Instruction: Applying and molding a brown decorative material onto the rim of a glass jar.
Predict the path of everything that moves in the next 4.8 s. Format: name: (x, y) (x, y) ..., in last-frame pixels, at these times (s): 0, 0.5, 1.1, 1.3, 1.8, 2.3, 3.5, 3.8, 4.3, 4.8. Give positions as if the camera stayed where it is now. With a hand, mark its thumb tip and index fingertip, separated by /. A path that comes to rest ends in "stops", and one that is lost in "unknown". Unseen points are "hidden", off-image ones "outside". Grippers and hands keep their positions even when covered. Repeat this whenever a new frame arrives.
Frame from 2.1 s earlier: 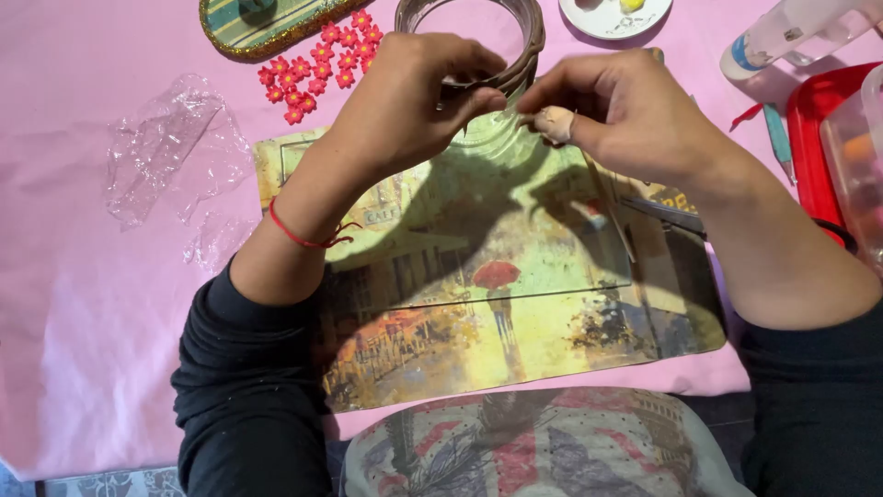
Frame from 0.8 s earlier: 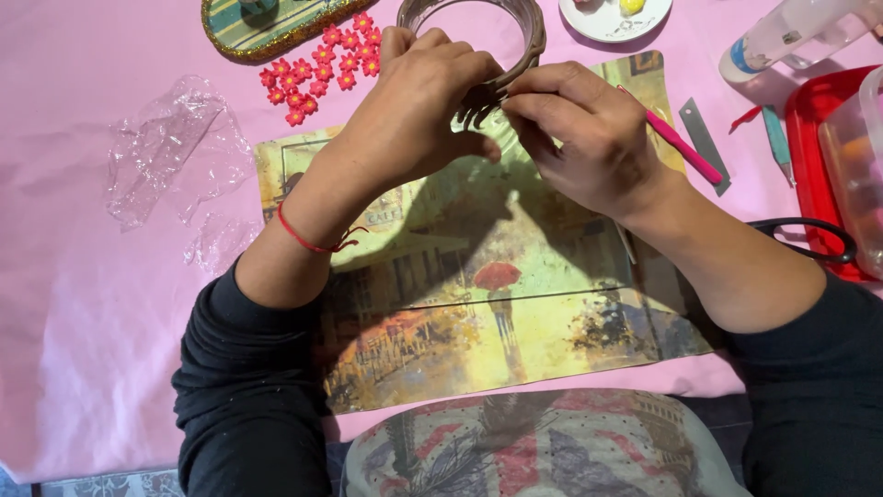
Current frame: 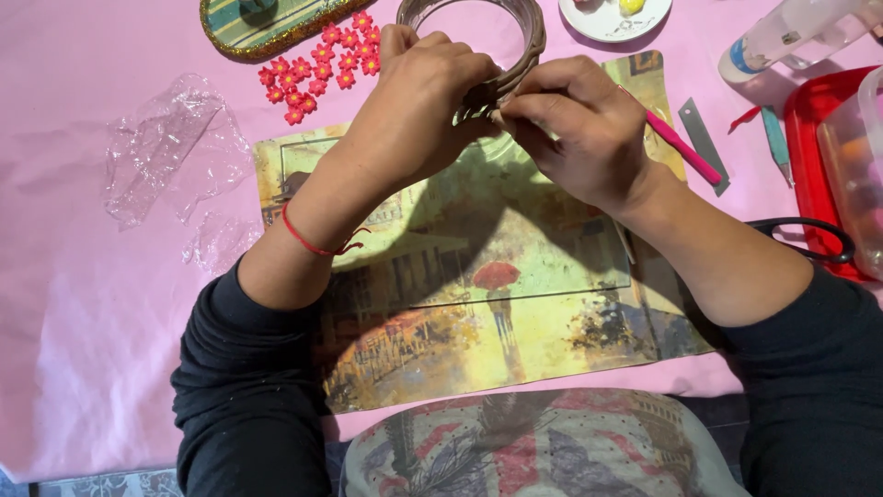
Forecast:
left hand: (496, 128)/(483, 103) (498, 128)/(488, 99) (501, 96)/(490, 101) (501, 95)/(489, 101) (499, 98)/(486, 103) (497, 113)/(492, 92) (494, 126)/(488, 91) (476, 140)/(482, 80) (476, 132)/(474, 83) (484, 126)/(477, 73)
right hand: (499, 111)/(507, 103) (514, 101)/(519, 95) (518, 101)/(526, 91) (521, 98)/(526, 89) (513, 75)/(533, 28) (530, 71)/(519, 56) (491, 93)/(501, 61) (477, 110)/(497, 62) (461, 106)/(499, 68) (486, 106)/(496, 59)

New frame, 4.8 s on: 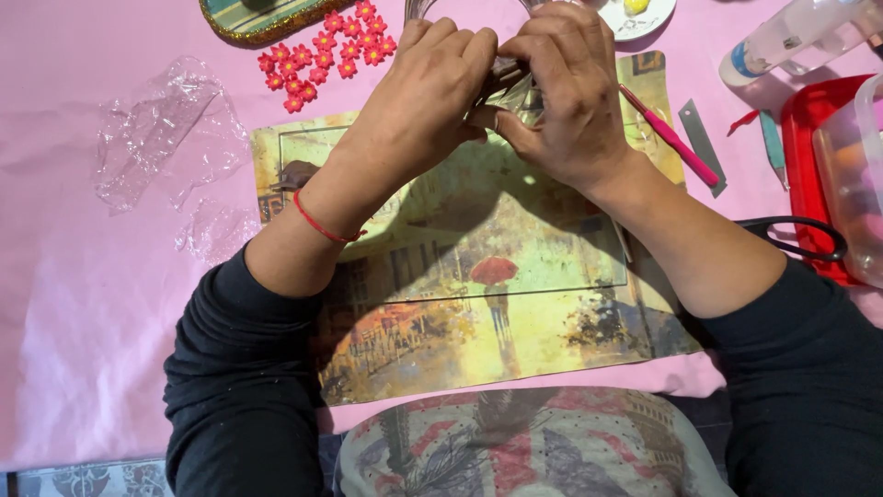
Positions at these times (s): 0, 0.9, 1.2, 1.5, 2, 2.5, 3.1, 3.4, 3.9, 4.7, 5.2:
glass jar with brown clay rim: (488, 61) (485, 61) (483, 63) (483, 64) (485, 64) (488, 63) (486, 64) (485, 62) (485, 63) (485, 63) (469, 64)
left hand: (488, 120)/(484, 66) (464, 132)/(471, 85) (449, 125)/(476, 93) (481, 113)/(484, 90) (459, 111)/(467, 101) (466, 100)/(459, 102) (485, 114)/(485, 86) (480, 104)/(490, 84) (465, 99)/(487, 85) (456, 100)/(493, 84) (435, 83)/(437, 36)
right hand: (491, 100)/(504, 53) (479, 108)/(501, 52) (486, 109)/(496, 47) (475, 95)/(500, 57) (491, 112)/(496, 52) (481, 115)/(493, 45) (484, 93)/(497, 47) (497, 78)/(491, 49) (489, 72)/(504, 70) (473, 85)/(500, 73) (453, 76)/(469, 81)

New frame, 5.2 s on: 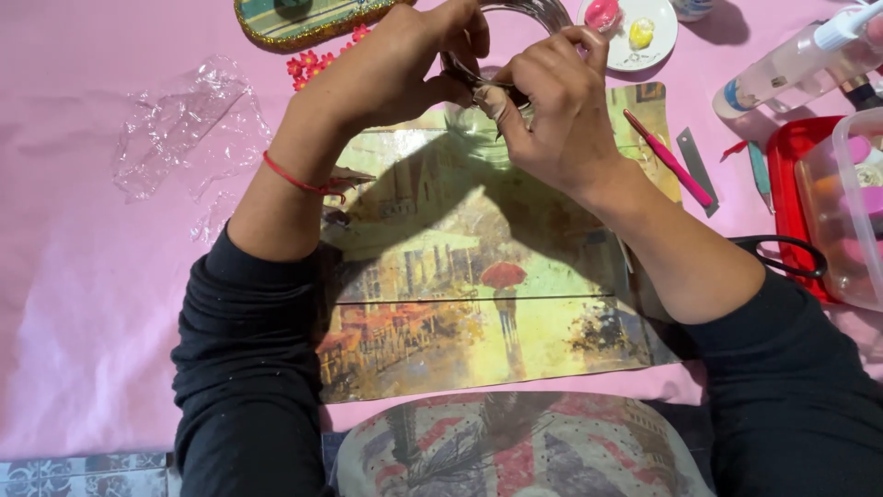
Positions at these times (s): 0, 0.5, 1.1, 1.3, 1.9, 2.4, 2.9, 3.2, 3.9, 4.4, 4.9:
glass jar with brown clay rim: (502, 76) (503, 74) (517, 77) (517, 73) (520, 81) (524, 75) (504, 89) (486, 126) (477, 135) stops
left hand: (467, 92)/(476, 48) (465, 105)/(477, 51) (515, 101)/(512, 67) (509, 102)/(530, 90) (514, 96)/(528, 88) outside outside outside/(491, 7) outside (470, 182)/(481, 166) (477, 178)/(480, 176)
right hand: (485, 86)/(498, 92) (481, 84)/(502, 97) (537, 77)/(539, 92) (547, 78)/(540, 81) (535, 92)/(538, 86) outside (595, 55)/(544, 28) (550, 120)/(533, 144) (484, 266)/(510, 282) (511, 163)/(490, 135) (485, 161)/(504, 159)

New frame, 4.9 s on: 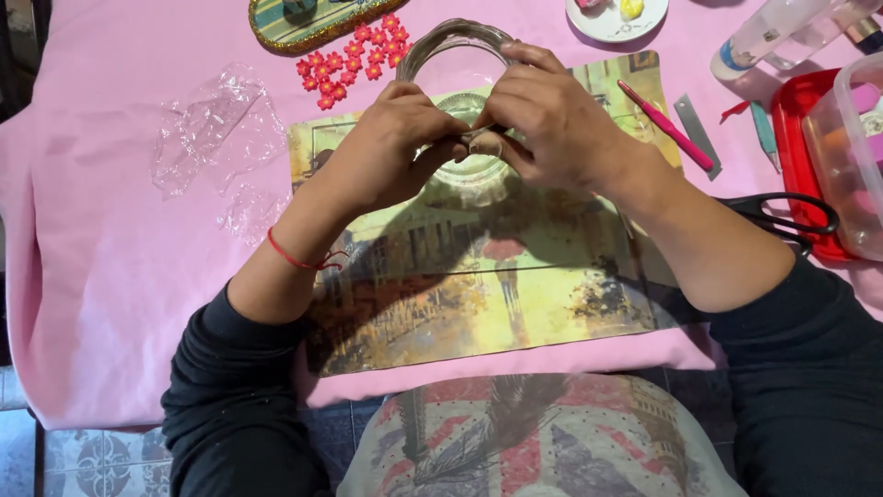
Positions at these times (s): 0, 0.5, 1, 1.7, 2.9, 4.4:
glass jar with brown clay rim: (465, 106) (464, 105) (466, 101) (471, 104) (463, 123) (464, 131)
larger lump of brown clay: (323, 160) (323, 160) (323, 160) (323, 160) hidden (343, 164)
left hand: (463, 149)/(465, 146) (469, 154)/(464, 150) (474, 151)/(466, 143) (503, 160)/(484, 105) (450, 171)/(431, 164) (332, 167)/(337, 156)
right hand: (472, 134)/(490, 131) (492, 133)/(491, 128) (485, 142)/(489, 127) (530, 68)/(515, 49) (520, 128)/(494, 123) (493, 182)/(511, 191)

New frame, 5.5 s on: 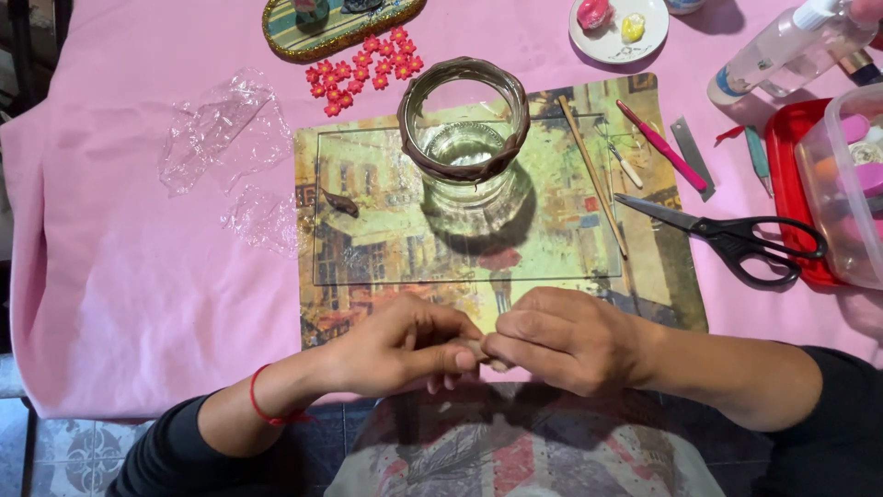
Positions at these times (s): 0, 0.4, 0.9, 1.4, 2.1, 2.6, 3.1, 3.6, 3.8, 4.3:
larger lump of brown clay: (472, 353) (400, 235) (377, 245) (377, 245) (377, 245) (377, 245) (377, 245) (377, 245) (377, 245) hidden
thin strip of brown clay: hidden (529, 208) (466, 240) (438, 254) hidden hidden hidden hidden hidden hidden
left hand: (474, 357)/(479, 360) (389, 264)/(414, 224) (445, 239)/(490, 159) (332, 236)/(442, 146) (410, 304)/(461, 152) (387, 329)/(438, 160) (430, 431)/(503, 223) (283, 369)/(392, 137) (415, 449)/(492, 258) (279, 291)/(359, 89)
right hand: (496, 354)/(490, 338) (550, 214)/(536, 198) (482, 247)/(474, 227) (466, 267)/(450, 257) (491, 386)/(439, 248) (466, 375)/(466, 186) (468, 432)/(435, 275) (454, 362)/(439, 213) (472, 168)/(527, 37) (459, 420)/(426, 266)

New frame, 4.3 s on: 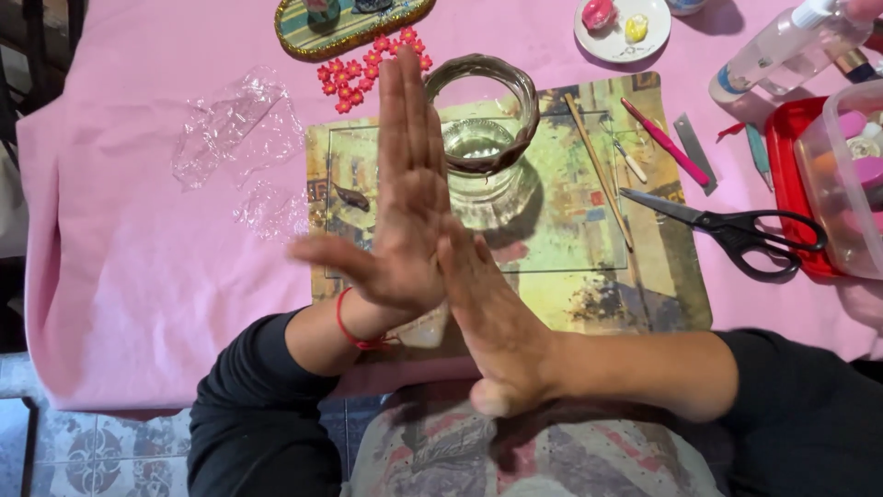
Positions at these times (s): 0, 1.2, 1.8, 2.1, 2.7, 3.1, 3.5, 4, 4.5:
thin strip of brown clay: hidden (518, 224) (501, 221) (496, 211) (482, 173) stops
left hand: (309, 265)/(385, 75) (483, 237)/(482, 225) (492, 233)/(491, 217) (486, 219)/(489, 208) (469, 189)/(472, 174) (498, 181)/(479, 155) (497, 180)/(490, 156) (499, 176)/(490, 155) (514, 186)/(490, 158)
right hand: (477, 393)/(444, 248) (555, 214)/(545, 206) (513, 220)/(509, 216) (514, 197)/(518, 198) (496, 161)/(503, 161) (509, 160)/(496, 159) (508, 156)/(503, 157) (520, 161)/(506, 167) (505, 158)/(505, 155)

